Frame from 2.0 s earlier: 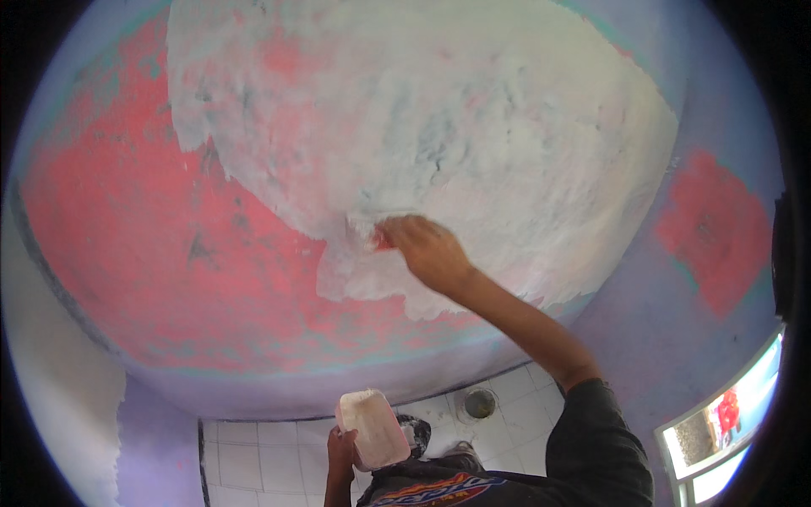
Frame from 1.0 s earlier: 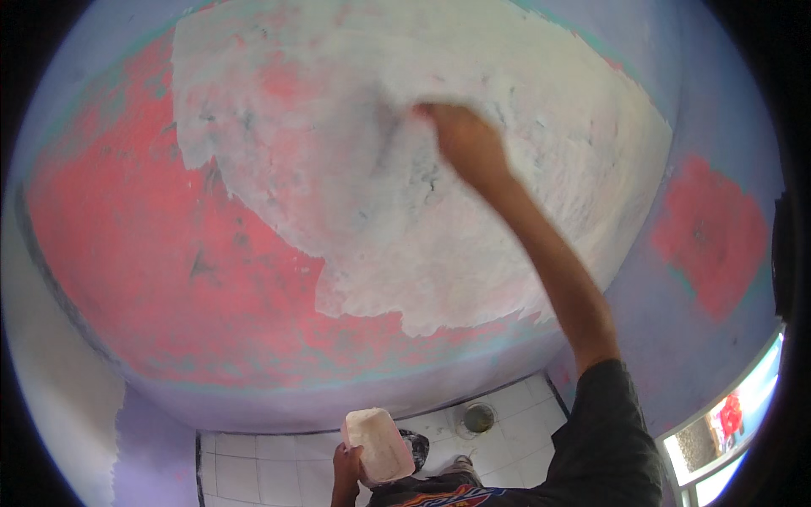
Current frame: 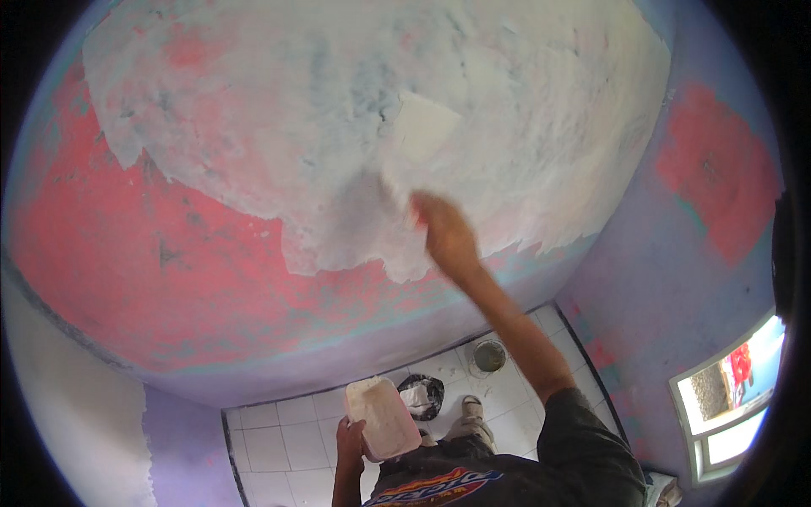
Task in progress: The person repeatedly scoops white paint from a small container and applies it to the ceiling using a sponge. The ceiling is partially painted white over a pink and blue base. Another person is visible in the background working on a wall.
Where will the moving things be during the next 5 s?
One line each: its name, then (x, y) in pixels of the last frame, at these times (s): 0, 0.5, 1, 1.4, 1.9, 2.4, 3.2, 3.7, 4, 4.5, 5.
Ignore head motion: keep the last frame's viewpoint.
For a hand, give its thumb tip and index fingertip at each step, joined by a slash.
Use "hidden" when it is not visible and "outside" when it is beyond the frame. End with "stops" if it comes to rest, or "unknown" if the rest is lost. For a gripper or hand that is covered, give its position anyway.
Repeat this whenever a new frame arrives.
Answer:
pink plastic tub: (381, 418) (388, 410) (387, 407) (388, 403) (387, 404) (379, 393) (424, 400) (424, 406) (424, 403) (412, 410) (393, 407)
red putty scraper: (405, 203) (388, 235) (427, 237) (493, 113) (520, 69) (494, 56) (467, 46) (474, 8) (430, 186) (438, 4) (399, 168)
left hand: (363, 422)/(357, 415) (368, 413)/(360, 407) (366, 412)/(360, 403) (367, 406)/(363, 398) (369, 408)/(363, 399) (359, 402)/(359, 395) (404, 414)/(402, 404) (408, 420)/(403, 411) (408, 418)/(405, 409) (394, 424)/(391, 416) (373, 421)/(374, 411)
right hand: (432, 215)/(420, 194) (419, 236)/(402, 220) (457, 239)/(442, 224) (509, 141)/(500, 120) (536, 97)/(528, 79) (519, 83)/(508, 61) (497, 75)/(480, 60) (505, 30)/(488, 16) (460, 188)/(444, 173) (470, 26)/(452, 11) (434, 171)/(416, 157)

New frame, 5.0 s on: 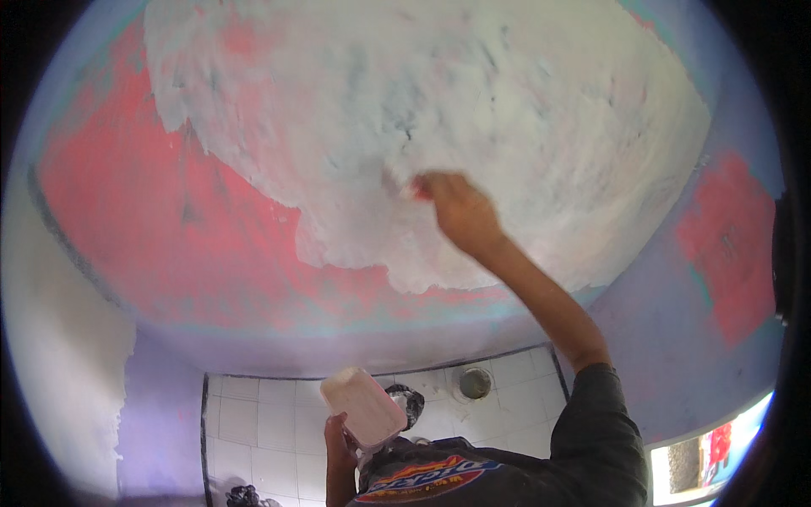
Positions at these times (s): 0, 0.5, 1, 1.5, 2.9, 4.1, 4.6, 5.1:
pink plastic tub: (362, 407) (325, 381) (328, 372) (341, 381) (362, 405) (370, 400) (368, 392) (365, 392)
red putty scraper: (409, 186) (431, 230) (472, 169) (501, 54) (483, 122) (473, 19) (426, 338) (418, 368)
left hand: (340, 415)/(345, 407) (304, 385)/(310, 380) (307, 371)/(312, 367) (317, 383)/(322, 378) (339, 412)/(346, 406) (346, 410)/(350, 400) (344, 402)/(347, 382) (342, 411)/(338, 384)
right hand: (441, 195)/(427, 179) (458, 236)/(445, 218) (496, 182)/(481, 164) (526, 85)/(514, 67) (514, 139)/(500, 119) (499, 49)/(485, 37) (437, 332)/(432, 325) (429, 365)/(424, 354)

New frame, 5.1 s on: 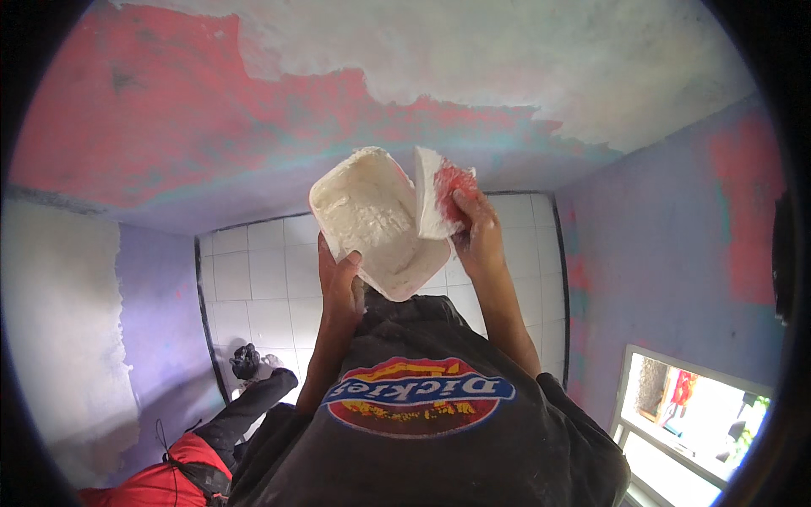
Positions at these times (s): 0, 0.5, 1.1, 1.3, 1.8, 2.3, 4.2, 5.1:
pink plastic tub: (378, 223) (367, 230) (364, 214) (366, 216) (367, 220) (359, 225) (330, 222) (246, 239)
red putty scraper: (444, 194) (463, 175) (451, 212) (445, 210) (423, 205) (444, 171) (418, 245) hidden
left hand: (350, 251)/(341, 215) (337, 247)/(340, 225) (337, 235)/(331, 214) (343, 239)/(332, 217) (351, 236)/(334, 221) (323, 238)/(323, 218) (302, 227)/(287, 212) (222, 246)/(228, 234)
right hand: (459, 191)/(451, 177) (476, 192)/(474, 178) (447, 225)/(448, 213) (446, 222)/(443, 213) (431, 220)/(423, 205) (459, 192)/(456, 177) (436, 234)/(418, 221) unknown

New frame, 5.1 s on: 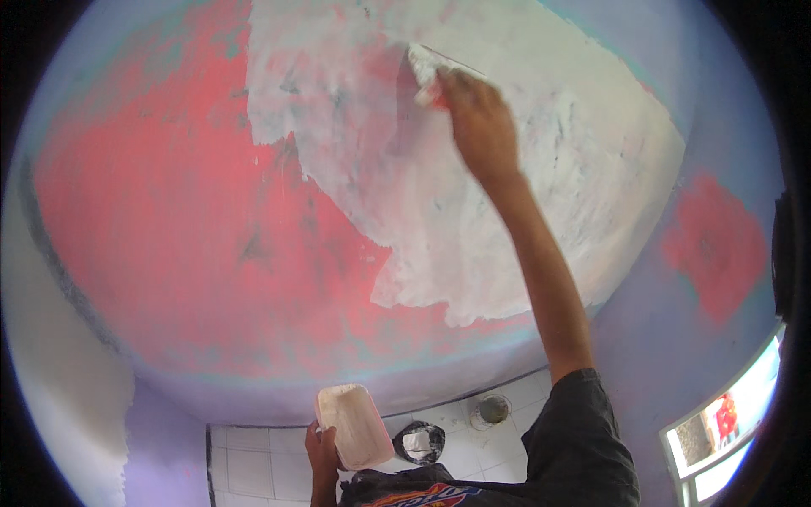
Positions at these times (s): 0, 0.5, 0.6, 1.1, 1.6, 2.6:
red putty scraper: (433, 77) (432, 93) (434, 17) (396, 221) (386, 252) (414, 114)
left hand: (333, 430)/(329, 423) (322, 420)/(316, 413) (328, 417)/(327, 411) (319, 418)/(313, 412) (325, 421)/(325, 416) (314, 427)/(314, 419)
right hand: (455, 116)/(447, 85) (449, 117)/(437, 96) (458, 45)/(444, 30) (416, 230)/(403, 213) (411, 262)/(397, 239) (437, 130)/(421, 115)

